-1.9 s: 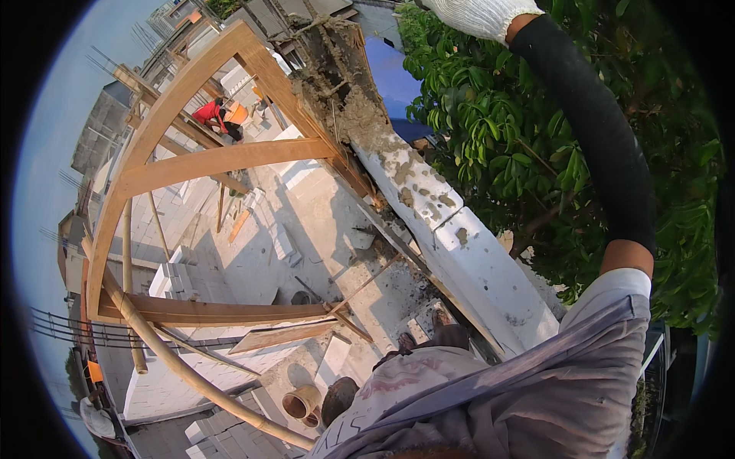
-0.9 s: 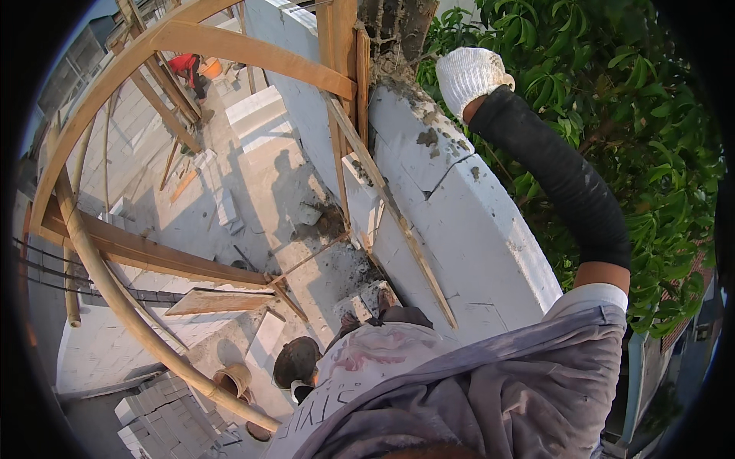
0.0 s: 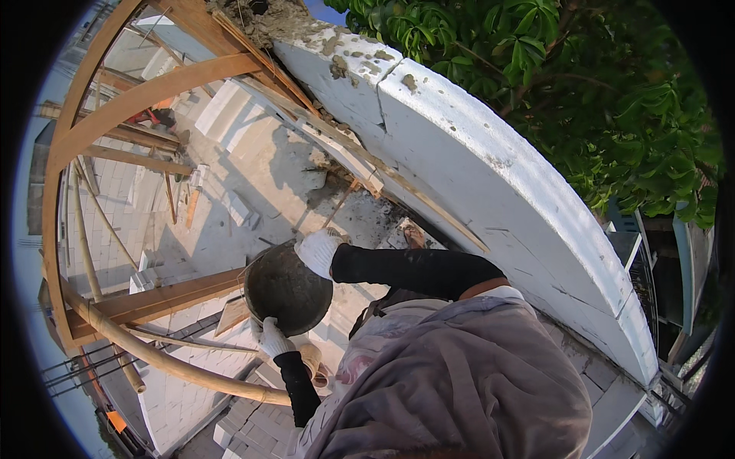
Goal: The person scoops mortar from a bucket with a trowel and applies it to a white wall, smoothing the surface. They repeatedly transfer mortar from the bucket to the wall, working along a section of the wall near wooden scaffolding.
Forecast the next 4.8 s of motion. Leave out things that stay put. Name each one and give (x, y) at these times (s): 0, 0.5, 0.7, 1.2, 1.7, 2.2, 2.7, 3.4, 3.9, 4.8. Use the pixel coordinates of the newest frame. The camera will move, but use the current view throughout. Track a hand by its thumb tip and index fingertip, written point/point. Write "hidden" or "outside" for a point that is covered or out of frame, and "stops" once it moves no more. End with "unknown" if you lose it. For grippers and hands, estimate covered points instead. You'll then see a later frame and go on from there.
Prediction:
mortar bucket: (288, 289) (275, 262) (273, 275) (281, 293) (283, 293) (319, 258) (329, 271) (315, 284) (292, 292) (276, 290)
wooden-handled trowel: (291, 250) (281, 236) (280, 227) (326, 287) (317, 301) (328, 230) outside (250, 153) (302, 255) (299, 249)
left hand: (271, 323)/(260, 311) (259, 290)/(239, 271) (258, 298)/(238, 281) (266, 302)/(245, 285) (272, 318)/(250, 302) (300, 280)/(282, 261) (319, 294)/(302, 281) (304, 306)/(288, 291) (270, 308)/(253, 283) (268, 312)/(244, 295)
right hand: (312, 262)/(316, 259) (311, 240)/(311, 230) (322, 231)/(321, 219) (342, 282)/(355, 267) (338, 302)/(342, 290) (374, 239)/(380, 222) outside (338, 186)/(325, 158) (335, 257)/(329, 245) (335, 254)/(332, 239)

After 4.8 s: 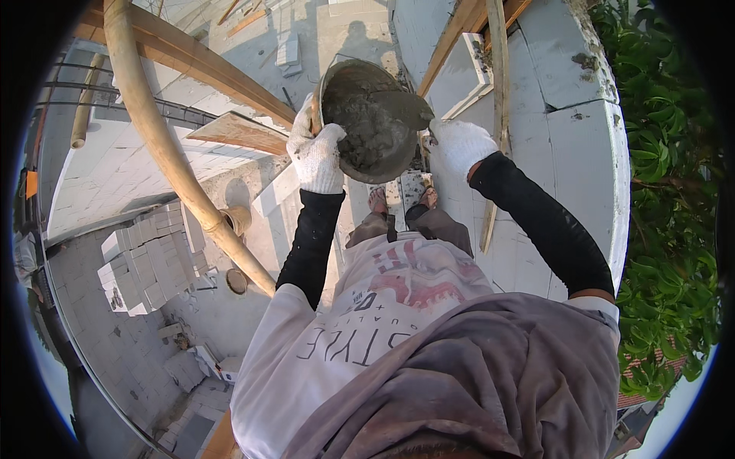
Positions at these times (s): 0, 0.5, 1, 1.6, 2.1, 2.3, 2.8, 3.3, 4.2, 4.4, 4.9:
mortar bucket: (366, 120) (362, 150) (357, 149) (424, 141) (384, 147) (369, 153) (399, 133) (413, 114) (388, 121) (386, 116) (412, 139)
wooden-handled trowel: (407, 110) (363, 180) (361, 181) (500, 108) outside outside (483, 101) (443, 84) (370, 152) (376, 144) (518, 115)
left hand: (338, 131)/(322, 96) (334, 149)/(326, 111) (320, 155)/(312, 124) (385, 134)/(384, 111) (361, 152)/(354, 131) (343, 163)/(333, 144) (366, 130)/(366, 106) (383, 105)/(384, 79) (358, 114)/(353, 77) (348, 117)/(339, 84) (374, 135)/(373, 113)
right hand: (437, 143)/(442, 132) (392, 196)/(397, 185) (391, 204)/(393, 201) (545, 161)/(529, 160) outside/(621, 6) outside (523, 153)/(528, 141) (470, 128)/(474, 119) (398, 181)/(405, 187) (406, 176)/(414, 183) (563, 175)/(540, 163)

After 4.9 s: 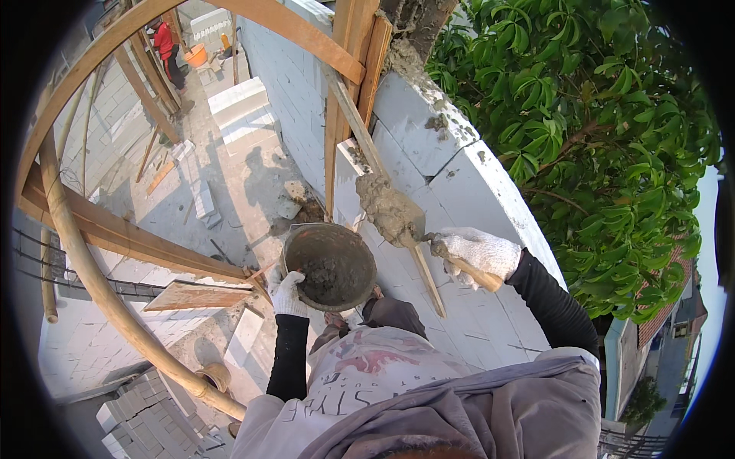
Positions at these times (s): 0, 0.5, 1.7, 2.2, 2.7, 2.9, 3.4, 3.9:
mortar bucket: (330, 266) (286, 305) (265, 252) (284, 244) (315, 266) (308, 271) (281, 257) (350, 254)
wooden-handled trowel: (396, 215) (419, 27) (275, 239) (300, 235) (332, 263) (330, 284) (287, 276) (384, 230)
left hand: (298, 276)/(290, 257) (270, 320)/(257, 306) (234, 270)/(218, 235) (252, 265)/(234, 234) (286, 279)/(267, 243) (282, 282)/(267, 246) (255, 288)/(230, 254) (307, 262)/(307, 249)
right hand: (452, 241)/(432, 240) (421, 39)/(435, 34) (318, 251)/(312, 242) (334, 241)/(332, 232) (361, 263)/(366, 255) (361, 290)/(367, 285) (324, 300)/(321, 288) (433, 257)/(425, 249)

